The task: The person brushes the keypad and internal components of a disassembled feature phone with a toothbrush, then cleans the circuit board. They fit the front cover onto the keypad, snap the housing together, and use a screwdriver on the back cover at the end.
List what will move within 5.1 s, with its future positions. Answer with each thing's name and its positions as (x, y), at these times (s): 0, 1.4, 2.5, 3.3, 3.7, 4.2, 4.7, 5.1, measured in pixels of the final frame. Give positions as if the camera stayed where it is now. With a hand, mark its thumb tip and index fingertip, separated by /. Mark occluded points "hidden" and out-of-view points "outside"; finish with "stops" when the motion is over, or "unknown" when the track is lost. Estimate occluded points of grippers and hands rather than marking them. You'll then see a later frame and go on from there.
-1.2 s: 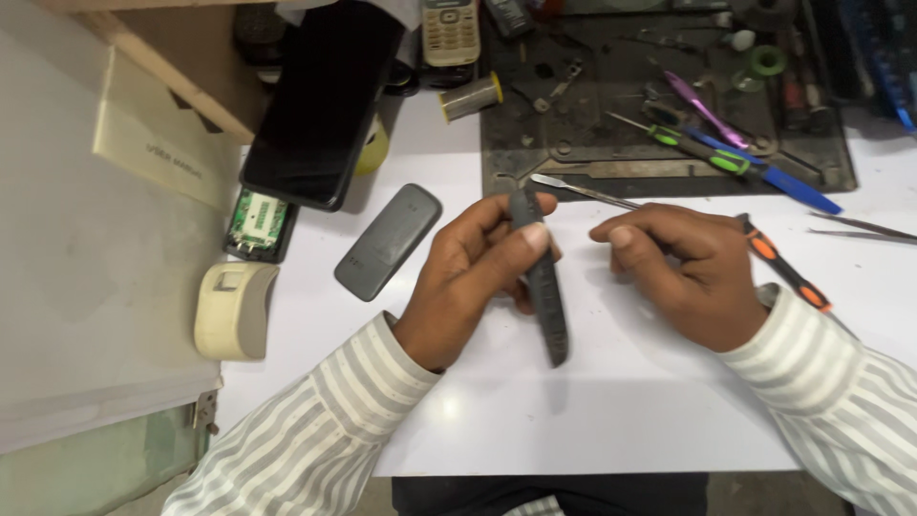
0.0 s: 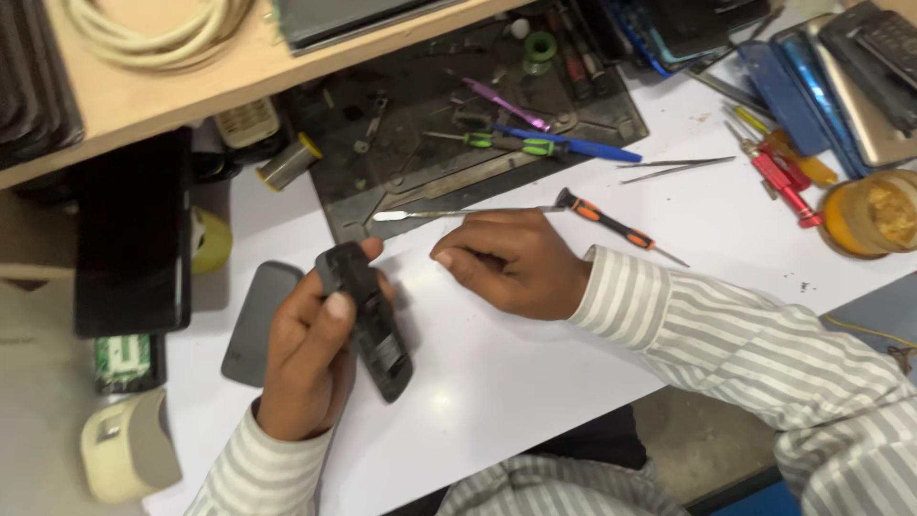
black feature phone: (365, 321) (466, 260) (449, 254) (470, 269) (470, 272) stops
dark grey phone back cover: (261, 324) (269, 294) (475, 332) (477, 268) (468, 274) (466, 279) stops
left hand: (342, 298)/(372, 249) (305, 302)/(256, 293) (488, 346)/(444, 308) (418, 302)/(394, 192) (426, 295)/(388, 191) stops
right hand: (443, 260)/(439, 257) (484, 289)/(478, 236) (517, 341)/(470, 270) (523, 296)/(515, 238) (512, 304)/(504, 252) (514, 311)/(503, 259) stops

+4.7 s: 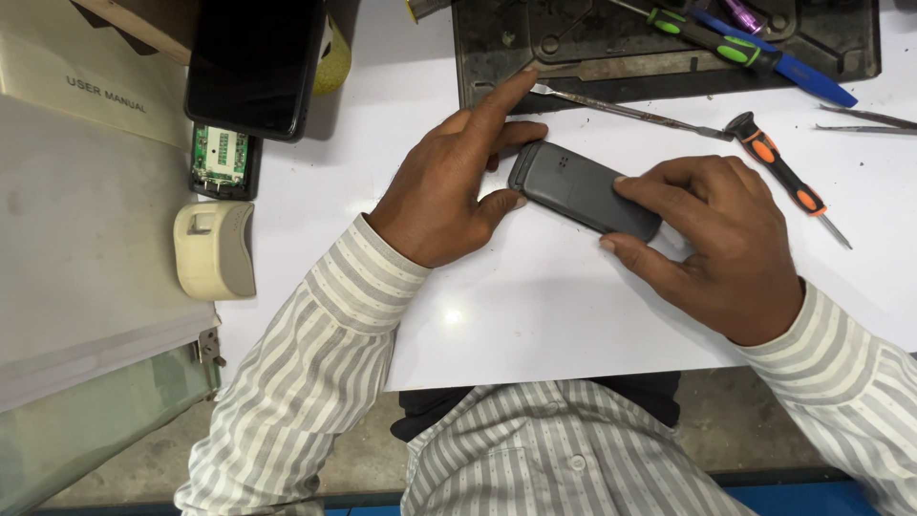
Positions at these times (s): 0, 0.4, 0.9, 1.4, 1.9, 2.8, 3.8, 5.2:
black feature phone: (579, 195) (578, 194) (581, 194) (582, 195) (583, 192) (590, 208) (581, 227) (530, 231)
dark grey phone back cover: (590, 192) (585, 191) (583, 191) (581, 192) (584, 189) hidden hidden (533, 231)
orange and black screwdriver: (787, 178) (787, 178) (787, 178) (787, 178) (787, 178) (787, 178) (787, 178) (828, 242)
left hand: (520, 201)/(530, 68) (524, 205)/(531, 69) (524, 207)/(530, 76) (524, 207)/(535, 100) (524, 208)/(529, 78) (551, 166)/(567, 149) (555, 218)/(571, 217) (490, 214)/(552, 174)
right hand: (609, 250)/(625, 186) (604, 250)/(620, 187) (605, 251)/(614, 192) (602, 247)/(605, 196) (615, 254)/(633, 187) (643, 228)/(601, 231) (630, 238)/(584, 238) (813, 232)/(826, 224)

